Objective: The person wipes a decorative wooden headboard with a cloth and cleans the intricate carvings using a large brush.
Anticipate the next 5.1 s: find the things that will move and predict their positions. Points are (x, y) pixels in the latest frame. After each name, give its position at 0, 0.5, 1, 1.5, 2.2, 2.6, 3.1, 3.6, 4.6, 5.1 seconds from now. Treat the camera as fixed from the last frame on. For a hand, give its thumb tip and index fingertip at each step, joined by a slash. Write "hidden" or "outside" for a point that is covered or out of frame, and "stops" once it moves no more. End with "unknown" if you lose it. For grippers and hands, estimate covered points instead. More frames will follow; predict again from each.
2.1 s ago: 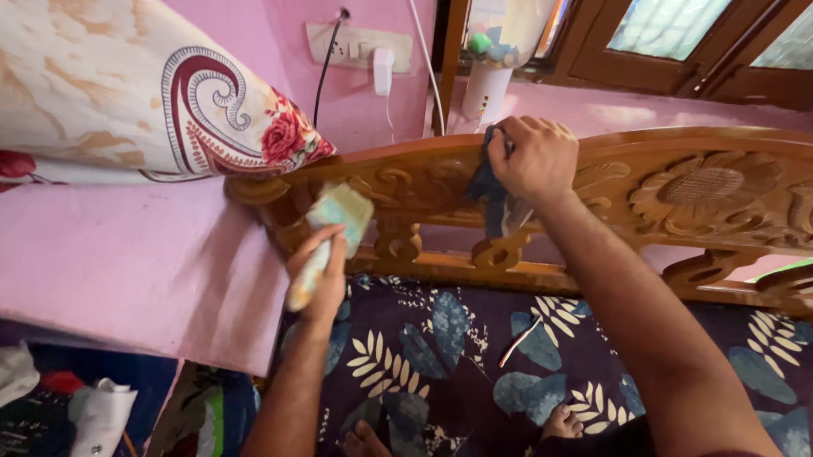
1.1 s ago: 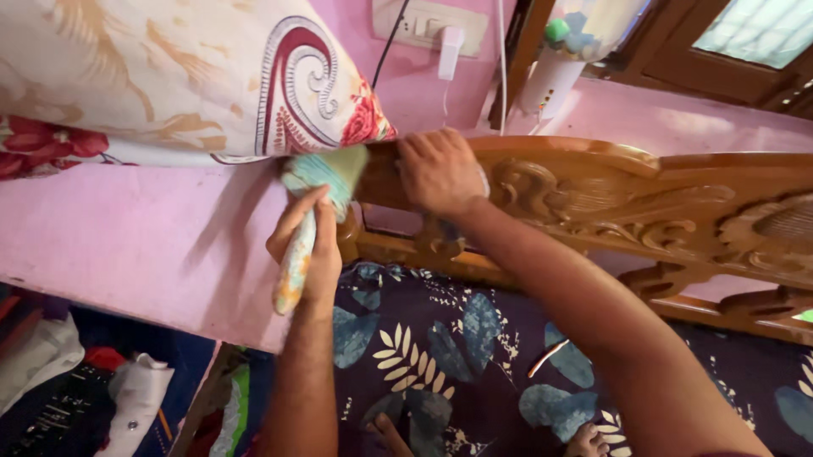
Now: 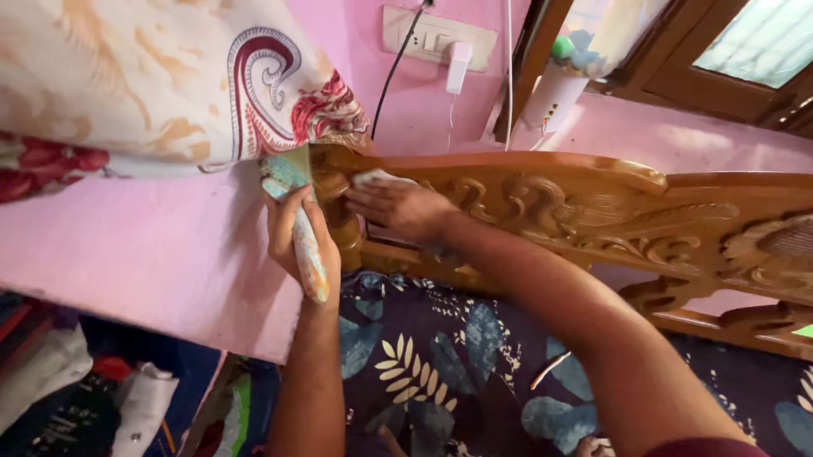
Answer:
wide paintbrush with worn teal and orange handle: (299, 213) (315, 228) (342, 223) (363, 223) (367, 249) (410, 323) (409, 313) (396, 305) (373, 299) (385, 294)
navy and pale pink cloth rag: (394, 209) (522, 225) (454, 219) (602, 219) (627, 252) (626, 194) (505, 246) (441, 250) (432, 260) (433, 266)
left hand: (307, 197)/(306, 187) (324, 218)/(323, 207) (352, 213)/(350, 202) (375, 216)/(376, 205) (380, 241)/(382, 229) (419, 315)/(412, 286) (421, 304)/(406, 280) (407, 297)/(390, 273) (386, 293)/(368, 270) (395, 290)/(379, 269)
right hand: (396, 231)/(355, 207) (521, 208)/(495, 179) (444, 216)/(411, 184) (627, 182)/(650, 142) (634, 254)/(610, 218) (621, 208)/(647, 172) (502, 265)/(501, 238) (451, 249)/(462, 224) (434, 264)/(438, 256) (438, 269)/(441, 259)

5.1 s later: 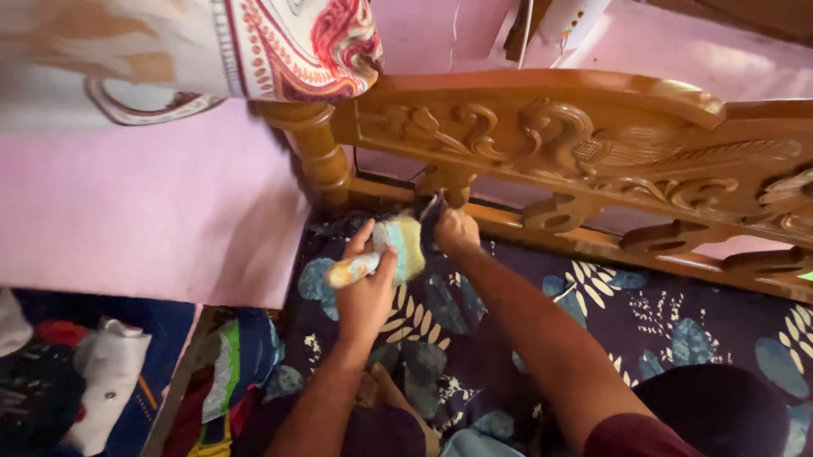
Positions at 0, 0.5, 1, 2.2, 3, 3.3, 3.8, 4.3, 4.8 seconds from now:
wide paintbrush with worn teal and orange handle: (381, 255) (424, 270) (507, 306) hidden (574, 316) (563, 326) (565, 338) (578, 336) (584, 336)
navy and pale pink cloth rag: (432, 220) (486, 311) (524, 324) (522, 300) (483, 268) (494, 279) (505, 290) (542, 292) (541, 266)
left hand: (393, 252)/(374, 226) (432, 265)/(395, 242) (522, 308)/(509, 258) (463, 246)/(454, 238) (487, 263)/(476, 258) (500, 263)/(486, 252) (504, 267)/(486, 250) (519, 300)/(516, 260) (508, 305)/(501, 280)
right hand: (437, 223)/(440, 212) (514, 295)/(511, 272) (534, 293)/(532, 275) (543, 310)/(545, 288) (543, 295)/(541, 278) (532, 279)/(533, 277) (532, 291)/(534, 288) (569, 283)/(559, 273) (593, 279)/(582, 241)

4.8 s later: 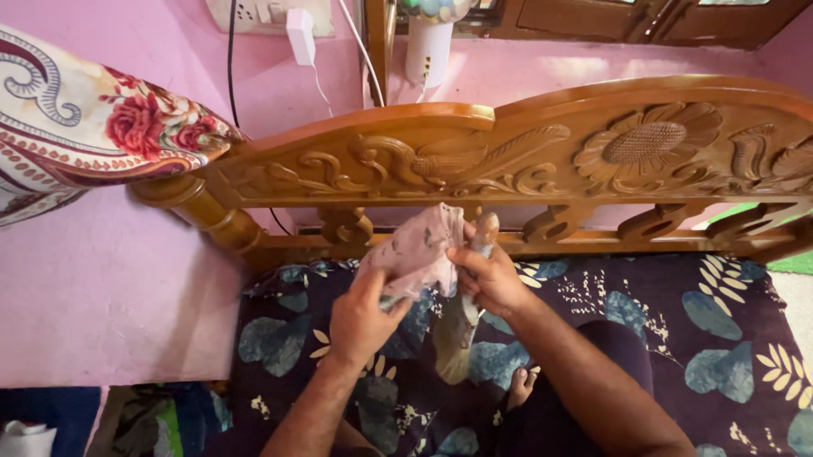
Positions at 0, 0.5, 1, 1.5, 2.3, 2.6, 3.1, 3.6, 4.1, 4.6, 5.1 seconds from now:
wide paintbrush with worn teal and orange handle: (464, 302) (498, 305) (481, 326) (496, 284) (499, 278) (511, 276) (511, 285) (480, 326) (464, 319) (470, 338) (479, 325)
navy and pale pink cloth rag: (415, 254) (390, 271) (404, 338) (388, 264) (396, 262) (394, 276) (395, 292) (409, 321) (401, 336) (403, 338) (436, 326)
left hand: (403, 297)/(388, 277) (341, 270)/(334, 258) (372, 286)/(363, 288) (311, 263)/(297, 262) (332, 259)/(327, 243) (337, 279)/(332, 258) (325, 248)/(326, 246) (394, 277)/(406, 277) (407, 285)/(416, 289) (384, 270)/(360, 252) (433, 342)/(423, 303)
right hand: (451, 251)/(442, 223) (450, 266)/(455, 249) (424, 290)/(425, 273) (474, 243)/(475, 233) (467, 244)/(467, 225) (470, 249)/(477, 235) (467, 249)/(471, 247) (424, 296)/(417, 270) (423, 332)/(405, 278) (427, 338)/(428, 323) (441, 306)/(436, 298)

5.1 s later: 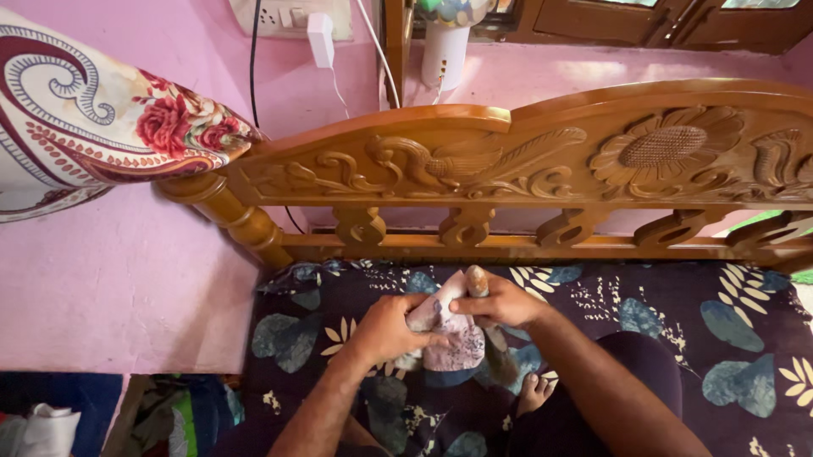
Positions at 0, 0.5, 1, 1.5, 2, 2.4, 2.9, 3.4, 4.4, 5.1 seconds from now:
wide paintbrush with worn teal and orange handle: (490, 328) (498, 300) (491, 317) (476, 309) (415, 219) (371, 248) (228, 226) (141, 173) (203, 222) (275, 257)
navy and pale pink cloth rag: (447, 328) (432, 313) (425, 295) (418, 317) (344, 271) (321, 272) (249, 284) (216, 278) (190, 287) (201, 301)
left hand: (444, 343)/(434, 304) (424, 312)/(424, 292) (413, 293)/(392, 248) (418, 311)/(404, 299) (334, 260)/(301, 233) (306, 265)/(284, 235) (239, 273)/(212, 249) (200, 278)/(168, 253) (182, 296)/(137, 278) (182, 306)/(138, 284)
right hand: (452, 307)/(447, 299) (452, 288)/(451, 239) (438, 306)/(436, 285) (446, 285)/(438, 278) (412, 251)/(415, 233) (370, 260)/(370, 254) (244, 244)/(221, 213) (142, 176)/(139, 163) (217, 245)/(206, 229) (292, 271)/(279, 261)

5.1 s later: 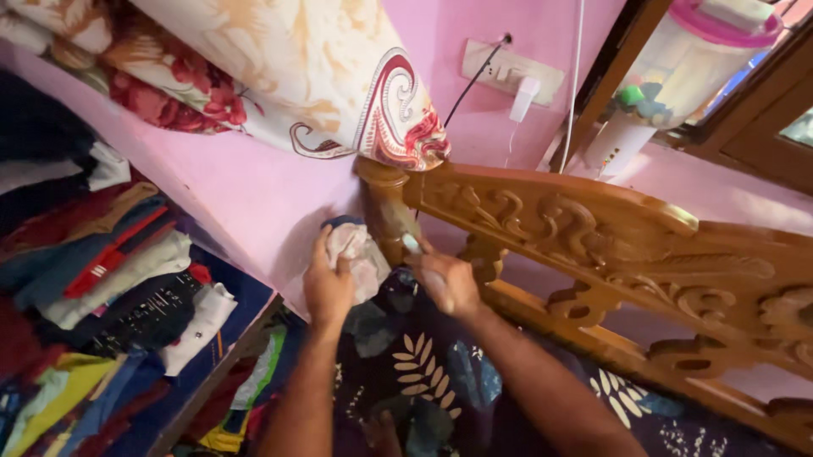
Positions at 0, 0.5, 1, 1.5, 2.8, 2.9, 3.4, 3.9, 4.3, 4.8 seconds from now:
wide paintbrush with worn teal and orange handle: (414, 250) (433, 245) (426, 236) (401, 237) (405, 247) (404, 252) (427, 239) (409, 256) (423, 237) (447, 237)
navy and pale pink cloth rag: (356, 256) (344, 307) (349, 275) (352, 263) (361, 254) (364, 252) (360, 248) (363, 248) (358, 241) (356, 245)
left hand: (342, 253)/(326, 223) (328, 299)/(314, 266) (333, 263)/(319, 233) (338, 258)/(323, 230) (346, 248)/(333, 220) (348, 246)/(334, 218) (349, 245)/(334, 219) (350, 242)/(335, 214) (347, 237)/(330, 212) (344, 241)/(330, 215)
right hand: (422, 267)/(415, 255) (422, 255)/(425, 247) (422, 252)/(418, 241) (412, 268)/(396, 258) (417, 273)/(401, 260) (412, 277)/(398, 266) (429, 256)/(422, 245) (425, 278)/(414, 273) (428, 261)/(418, 250) (446, 235)/(448, 231)

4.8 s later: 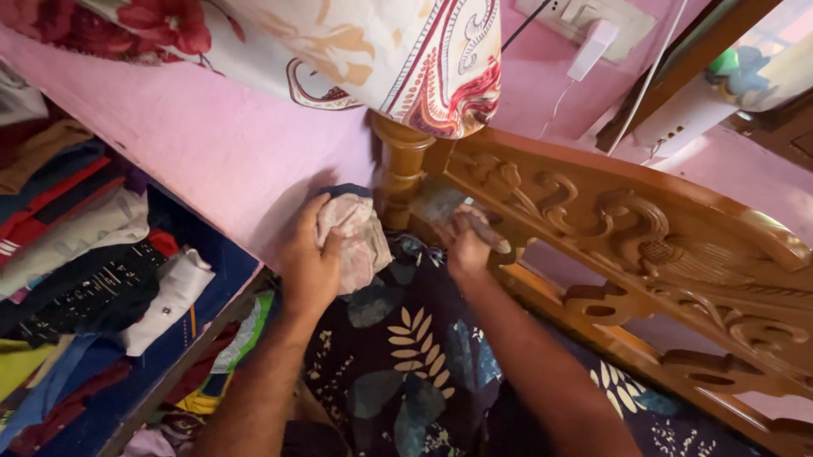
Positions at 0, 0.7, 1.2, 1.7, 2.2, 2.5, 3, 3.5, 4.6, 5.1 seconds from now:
wide paintbrush with worn teal and orange handle: (460, 218) (402, 235) (429, 231) (414, 243) (420, 248) (424, 242) (433, 225) (436, 232) (426, 254) (410, 258)
navy and pale pink cloth rag: (354, 236) (363, 233) (357, 241) (356, 240) (362, 238) (365, 240) (365, 242) (364, 244) (385, 282) (386, 288)
left hand: (339, 229)/(324, 195) (347, 227)/(336, 193) (343, 231)/(331, 196) (341, 233)/(330, 197) (346, 233)/(336, 198) (349, 233)/(339, 199) (348, 238)/(340, 202) (349, 239)/(341, 204) (370, 252)/(367, 227) (393, 235)/(381, 216)
right hand: (459, 217)/(462, 211) (407, 262)/(393, 249) (427, 252)/(425, 244) (417, 267)/(405, 250) (433, 275)/(418, 260) (430, 264)/(421, 250) (437, 250)/(429, 241) (440, 256)/(429, 248) (415, 293)/(419, 285) (407, 315)/(413, 301)

